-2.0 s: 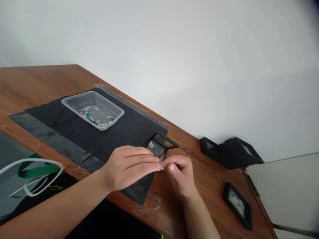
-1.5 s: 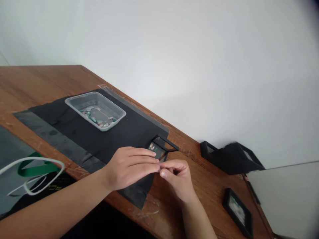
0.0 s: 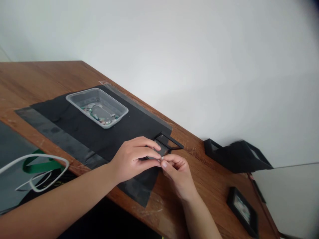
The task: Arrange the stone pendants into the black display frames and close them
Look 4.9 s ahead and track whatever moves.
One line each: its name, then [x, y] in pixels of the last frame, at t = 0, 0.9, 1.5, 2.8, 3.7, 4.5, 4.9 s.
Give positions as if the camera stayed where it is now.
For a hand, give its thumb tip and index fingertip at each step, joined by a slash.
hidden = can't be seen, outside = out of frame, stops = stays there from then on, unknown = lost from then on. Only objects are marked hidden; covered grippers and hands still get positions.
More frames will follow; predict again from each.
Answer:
small pinkish stone pendant: [161, 159] [164, 151] [163, 151] [164, 153] hidden [157, 164] [159, 167]
left hand: [161, 161]/[161, 158] [152, 148]/[151, 150] [154, 154]/[153, 155] [152, 158]/[151, 158] [152, 159]/[149, 159] [154, 162]/[152, 162] [157, 166]/[156, 167]
right hand: [161, 161]/[159, 163] [163, 150]/[163, 156] [163, 150]/[164, 157] [165, 153]/[164, 155] [158, 163]/[160, 160] [153, 181]/[158, 169] [157, 173]/[155, 167]

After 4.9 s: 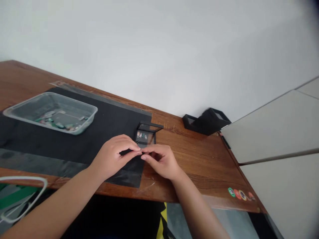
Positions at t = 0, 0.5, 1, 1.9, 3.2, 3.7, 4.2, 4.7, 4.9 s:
small pinkish stone pendant: [142, 151] [140, 153] [150, 139] [150, 137] [147, 136] [146, 136] [147, 136] stops
left hand: [140, 151]/[139, 152] [142, 154]/[141, 153] [136, 150]/[137, 140] [136, 149]/[140, 143] stops
right hand: [141, 157]/[139, 153] [142, 154]/[141, 155] [153, 138]/[152, 141] [153, 136]/[152, 139] [152, 138]/[152, 137] [150, 139]/[148, 134] [149, 139]/[146, 136] [151, 137]/[149, 135] [153, 136]/[150, 134]

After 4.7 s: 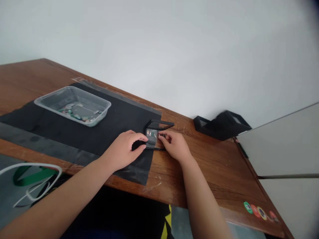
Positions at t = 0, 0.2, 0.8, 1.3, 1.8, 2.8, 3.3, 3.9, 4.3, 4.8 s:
black hinged display frame: [156, 135] [156, 135] [156, 135] [156, 135] [156, 135] [156, 135] [155, 136] [152, 138] [150, 139] [149, 140]
left hand: [143, 145]/[148, 141] [144, 145]/[148, 141] [144, 146]/[149, 144] [146, 146]/[149, 145] [145, 146]/[150, 145] [141, 141]/[142, 135] [143, 144]/[143, 130] [142, 142]/[141, 131] [144, 144]/[145, 130] [144, 144]/[146, 132]
right hand: [160, 136]/[158, 134] [162, 135]/[159, 133] [160, 137]/[158, 134] [158, 138]/[157, 136] [156, 137]/[154, 134] [179, 126]/[183, 121] [169, 129]/[169, 125] [167, 132]/[167, 132] [164, 135]/[164, 135] [164, 136]/[164, 135]

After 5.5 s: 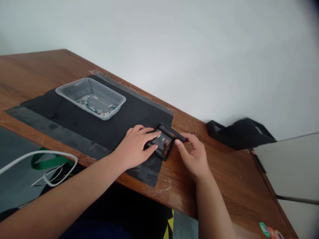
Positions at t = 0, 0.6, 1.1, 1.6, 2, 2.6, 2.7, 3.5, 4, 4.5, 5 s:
black hinged display frame: [162, 141] [163, 142] [162, 142] [162, 143] [161, 143] [162, 142] [161, 142] [162, 142] [168, 135] [166, 136] [166, 137]
left hand: [156, 144]/[160, 133] [156, 145]/[159, 135] [151, 136]/[151, 124] [147, 138]/[157, 126] [146, 133]/[152, 130] [152, 138]/[153, 134] [152, 138]/[152, 134] [156, 146]/[155, 133] [152, 131]/[154, 120] [111, 110]/[112, 104] [112, 111]/[114, 107]
right hand: [176, 140]/[176, 138] [179, 139]/[176, 140] [179, 139]/[176, 142] [171, 149]/[173, 149] [164, 158]/[166, 157] [164, 158]/[165, 160] [164, 158]/[165, 160] [171, 150]/[173, 153] [183, 135]/[183, 134] [181, 136]/[181, 135] [180, 138]/[180, 137]

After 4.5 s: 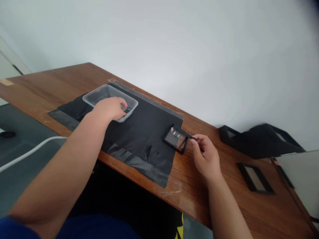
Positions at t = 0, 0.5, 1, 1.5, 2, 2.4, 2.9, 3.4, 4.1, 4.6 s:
black hinged display frame: [176, 139] [176, 140] [177, 141] [178, 140] [180, 141] [180, 144] stops
clear plastic tub of pendants: [111, 102] [111, 102] [121, 104] stops
small pale stone pendant: hidden hidden hidden [147, 110] [174, 148] [176, 139] [174, 148] [173, 147] stops
left hand: [125, 114]/[126, 108] [126, 114]/[128, 111] [130, 114]/[133, 113] [146, 109]/[149, 108] [174, 150]/[173, 150] [176, 141]/[175, 140] [171, 147]/[176, 148] [172, 146]/[174, 148] [171, 147]/[173, 147] [170, 148]/[173, 146]
right hand: [191, 139]/[191, 139] [191, 142]/[190, 141] [190, 143]/[189, 143] [192, 143]/[191, 141] [192, 144]/[191, 142] [198, 141]/[195, 141] [201, 138]/[198, 140] [203, 135]/[200, 137] stops

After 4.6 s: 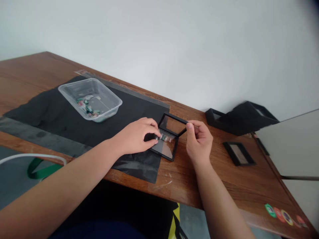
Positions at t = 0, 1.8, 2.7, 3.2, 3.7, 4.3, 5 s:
clear plastic tub of pendants: [91, 100] [97, 102] [92, 102] stops
small green stone pendant: hidden hidden hidden [105, 97] [133, 106] hidden hidden
left hand: [156, 140]/[160, 138] [112, 115]/[109, 113] [110, 97]/[106, 101] [107, 102]/[100, 102] [142, 116]/[126, 124] [165, 142]/[151, 152] [159, 141]/[150, 147]

